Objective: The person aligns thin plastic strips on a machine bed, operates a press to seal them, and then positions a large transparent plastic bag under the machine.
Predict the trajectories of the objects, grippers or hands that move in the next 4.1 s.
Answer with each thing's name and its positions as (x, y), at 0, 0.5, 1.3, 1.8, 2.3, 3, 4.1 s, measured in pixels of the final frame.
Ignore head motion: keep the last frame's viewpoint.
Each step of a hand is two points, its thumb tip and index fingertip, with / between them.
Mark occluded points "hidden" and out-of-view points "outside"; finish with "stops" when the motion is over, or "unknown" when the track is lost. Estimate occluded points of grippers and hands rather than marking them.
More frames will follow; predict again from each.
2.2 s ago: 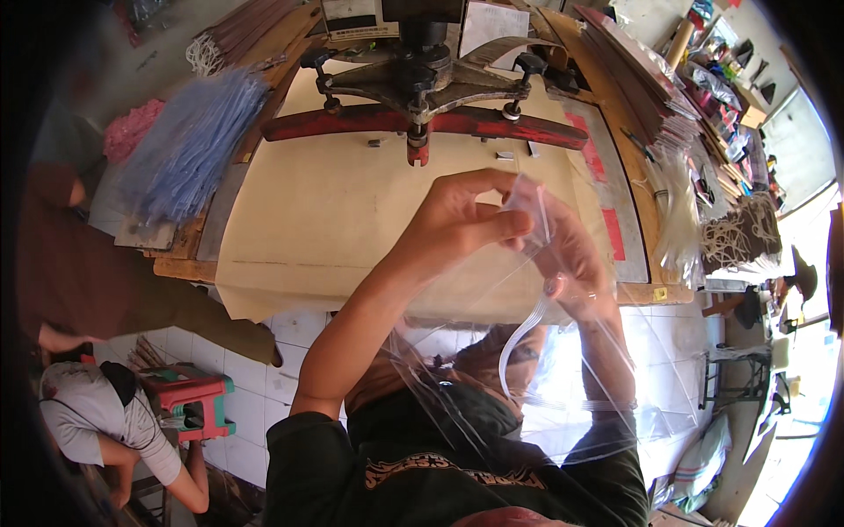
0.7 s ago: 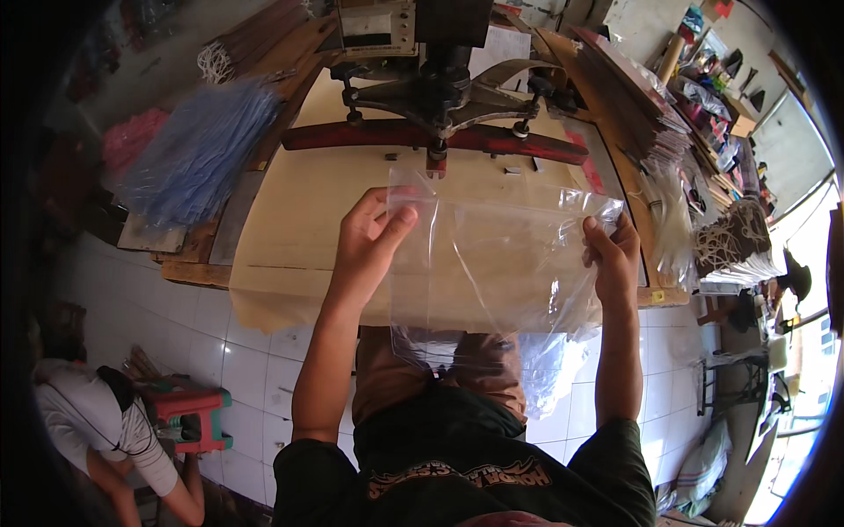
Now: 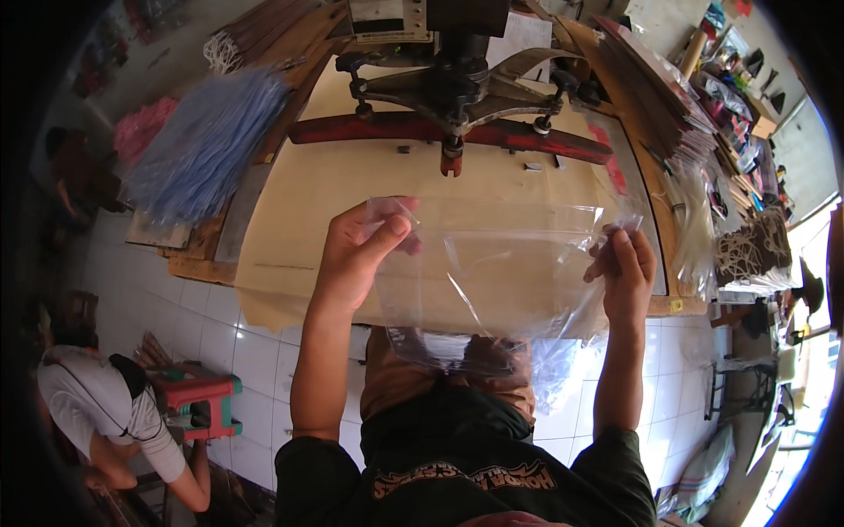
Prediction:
large transparent plastic bag: (491, 287) (492, 296) (467, 314) (468, 296) (457, 318) (458, 309) (412, 301)
left hand: (401, 221)/(411, 210) (395, 214)/(398, 207) (388, 208)/(384, 205) (366, 210)/(359, 211) (387, 224)/(374, 222) (383, 210)/(374, 208) (428, 330)/(426, 273)
right hand: (620, 232)/(601, 229) (611, 236)/(595, 225) (567, 223)/(557, 220) (590, 235)/(580, 230) (556, 239)/(556, 249) (547, 220)/(554, 228) (519, 298)/(515, 296)

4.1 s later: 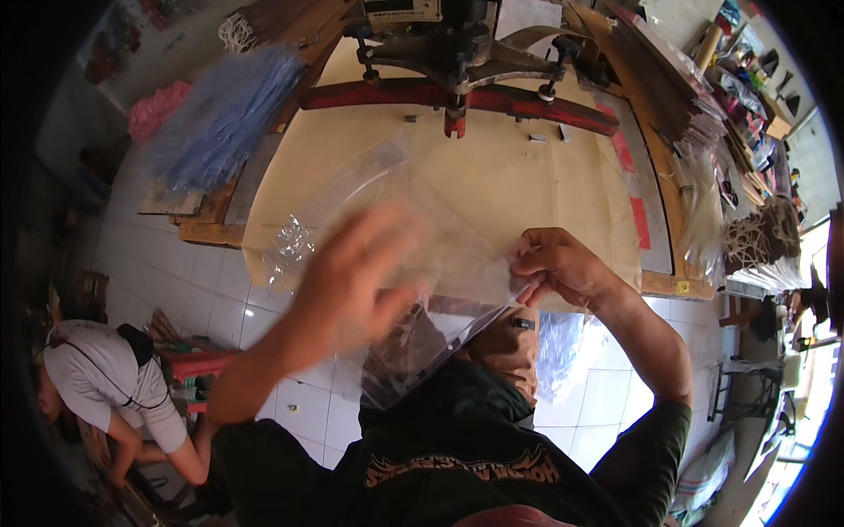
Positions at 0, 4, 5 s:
large transparent plastic bag: (409, 263) (375, 213) (343, 264)
left hand: (420, 287)/(420, 228) outside (418, 361)/(425, 352)
right hand: (517, 263)/(513, 262) (440, 205)/(440, 214) (444, 182)/(441, 193)

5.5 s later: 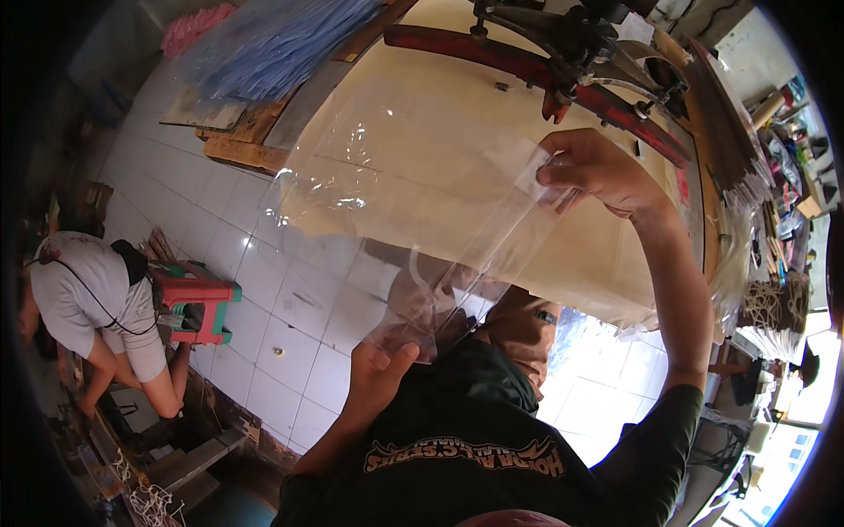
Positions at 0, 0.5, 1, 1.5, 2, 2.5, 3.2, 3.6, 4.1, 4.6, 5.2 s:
large transparent plastic bag: (402, 211) (362, 103) (376, 124) (376, 142) (433, 100) (469, 105) (549, 122) (562, 115) (566, 114) (563, 119) (556, 117)
left hand: (411, 347)/(414, 337) (293, 241)/(283, 217) (297, 239)/(275, 203) (307, 256)/(276, 211) (358, 141)/(348, 101) (403, 153)/(388, 119) (474, 128)/(468, 122) (490, 103)/(476, 91) (496, 86)/(477, 78) (484, 100)/(470, 90) (472, 35)/(468, 39)
right hand: (540, 178)/(534, 173) (559, 79)/(547, 72) (490, 159)/(490, 166) (499, 160)/(489, 160) (549, 127)/(538, 126) (572, 137)/(563, 137) (626, 161)/(618, 162) (629, 159)/(623, 160) (634, 157)/(630, 159) (634, 167)/(633, 166) (630, 162)/(629, 167)

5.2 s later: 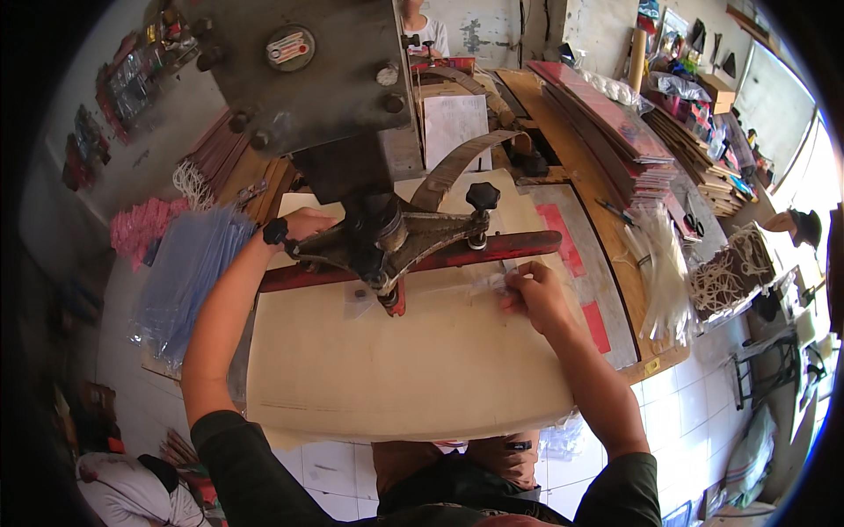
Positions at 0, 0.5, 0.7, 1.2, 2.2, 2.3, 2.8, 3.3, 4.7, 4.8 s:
large transparent plastic bag: (429, 270) (431, 278) (428, 282) (433, 278) (432, 234) (430, 233) (441, 270) (427, 269) stops
left hand: (333, 227)/(334, 228) (323, 203)/(339, 207) (315, 191)/(333, 193) (325, 175)/(349, 179) (356, 194)/(365, 183) (357, 195)/(365, 184) (255, 253)/(260, 271) (349, 299)/(347, 296) (337, 208)/(345, 195) (336, 213)/(344, 197)
right hand: (509, 273)/(512, 275) (509, 277)/(513, 279) (506, 279)/(509, 280) (510, 276)/(511, 278) (514, 265)/(517, 257) (513, 263)/(516, 257) (515, 264)/(516, 254) (510, 259)/(512, 254) stops

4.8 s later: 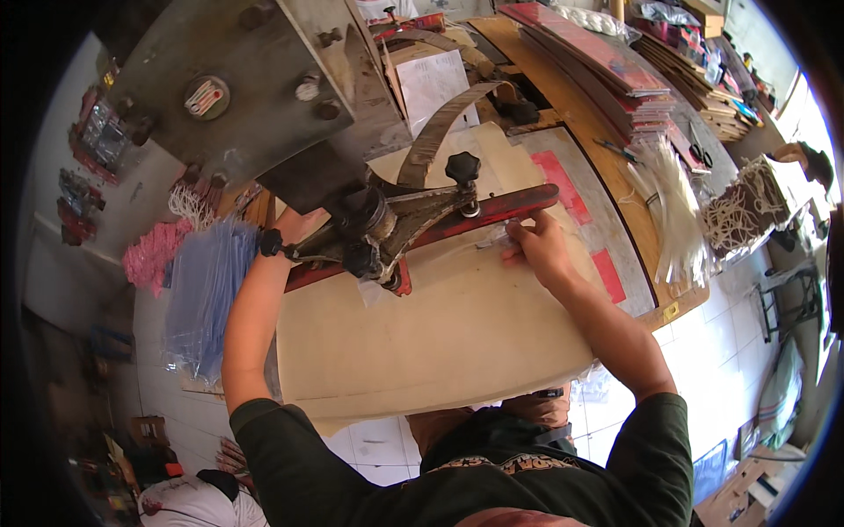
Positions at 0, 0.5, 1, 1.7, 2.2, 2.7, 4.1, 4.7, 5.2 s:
large transparent plastic bag: (425, 237) (395, 138) (402, 122) (409, 125) (409, 126) (414, 125) (415, 147) (404, 146) (405, 147)
left hand: (328, 202)/(333, 183) (329, 174)/(329, 153) (335, 151)/(339, 141) (259, 307)/(261, 307) (373, 289)/(363, 254) unknown
right hand: (510, 224)/(512, 216) (512, 220)/(512, 212) (511, 211)/(506, 206) (510, 213)/(504, 205) (510, 212)/(503, 205) (532, 248)/(515, 226) (502, 253)/(492, 226) (502, 264)/(495, 233) (504, 262)/(496, 231)

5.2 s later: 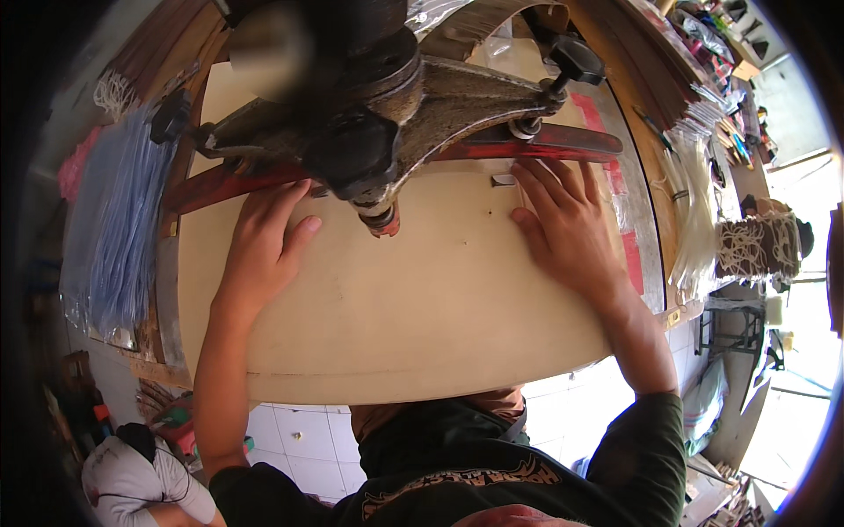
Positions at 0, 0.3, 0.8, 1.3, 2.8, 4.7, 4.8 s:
large transparent plastic bag: (433, 18) (444, 12) (438, 17) (451, 10) (460, 20) (333, 39) (333, 39)

